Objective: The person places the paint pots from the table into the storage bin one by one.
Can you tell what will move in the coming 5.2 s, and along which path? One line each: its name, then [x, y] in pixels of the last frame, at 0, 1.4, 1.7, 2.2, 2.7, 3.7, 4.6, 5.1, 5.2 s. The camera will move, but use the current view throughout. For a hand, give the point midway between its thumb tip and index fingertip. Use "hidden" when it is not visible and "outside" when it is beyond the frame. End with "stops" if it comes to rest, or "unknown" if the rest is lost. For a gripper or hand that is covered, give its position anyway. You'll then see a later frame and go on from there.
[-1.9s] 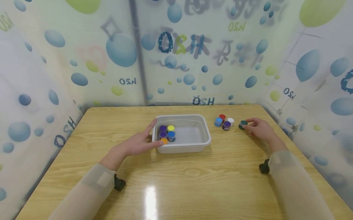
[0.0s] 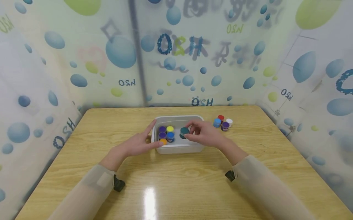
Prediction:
dark green paint pot: [184, 133] [173, 140] stops
right hand: [182, 134] [170, 140] [170, 140] [171, 141] [171, 141] [191, 128] [224, 127] stops

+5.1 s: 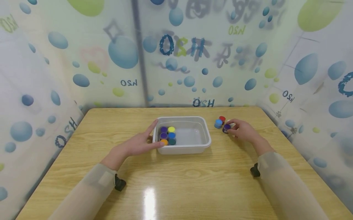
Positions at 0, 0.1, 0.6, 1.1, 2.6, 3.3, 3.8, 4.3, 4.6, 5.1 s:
purple paint pot: [226, 128] [226, 128] [227, 130] [221, 126] [181, 124] [181, 128] [181, 130] stops
right hand: [224, 128] [224, 129] [224, 130] [218, 127] [179, 124] [177, 129] [178, 131] [178, 130] [177, 128] [182, 120]

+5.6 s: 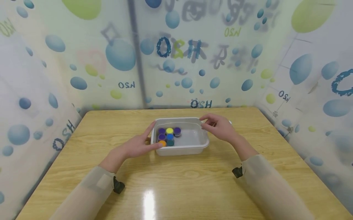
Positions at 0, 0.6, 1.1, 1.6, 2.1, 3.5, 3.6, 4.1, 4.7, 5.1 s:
white paint pot: [231, 122] [231, 122] [231, 122] [231, 122] [227, 123] [216, 121] [213, 122] [195, 124] [179, 128] [178, 129]
right hand: [198, 123] [218, 129] [230, 129] [232, 125] [227, 123] [214, 123] [210, 123] [193, 126] [178, 129] [175, 131]

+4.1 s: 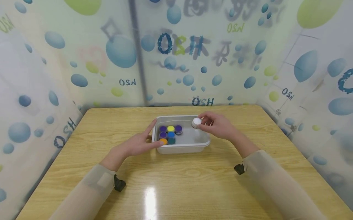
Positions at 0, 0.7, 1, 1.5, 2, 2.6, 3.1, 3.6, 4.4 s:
white paint pot: [196, 123] [180, 126] [179, 128] [180, 134] stops
right hand: [195, 124] [179, 128] [177, 129] [178, 135] [178, 136] [179, 135] [178, 135] [177, 129] [213, 117]

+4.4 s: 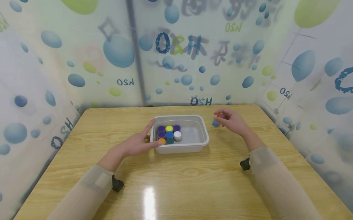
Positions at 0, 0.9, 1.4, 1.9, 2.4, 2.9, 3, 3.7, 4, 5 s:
light blue paint pot: [216, 123] [217, 124] [218, 127] [216, 122] [201, 125] [187, 130] [185, 131] [179, 133] [179, 135] [178, 140]
right hand: [211, 117] [214, 123] [215, 127] [213, 122] [199, 126] [184, 131] [182, 132] [175, 134] [175, 136] [174, 141]

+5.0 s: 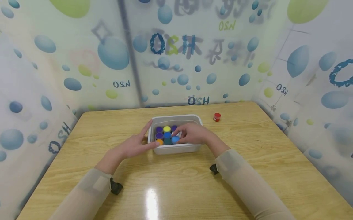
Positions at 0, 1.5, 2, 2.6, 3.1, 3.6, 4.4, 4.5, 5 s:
red paint pot: [217, 117] [217, 117] [217, 117] [217, 117] [216, 117] [216, 117] [216, 116] [215, 115] [203, 113]
right hand: [171, 141] [173, 130] [196, 123] [214, 121] [215, 115] [214, 116] [213, 116] [212, 115] [201, 113]

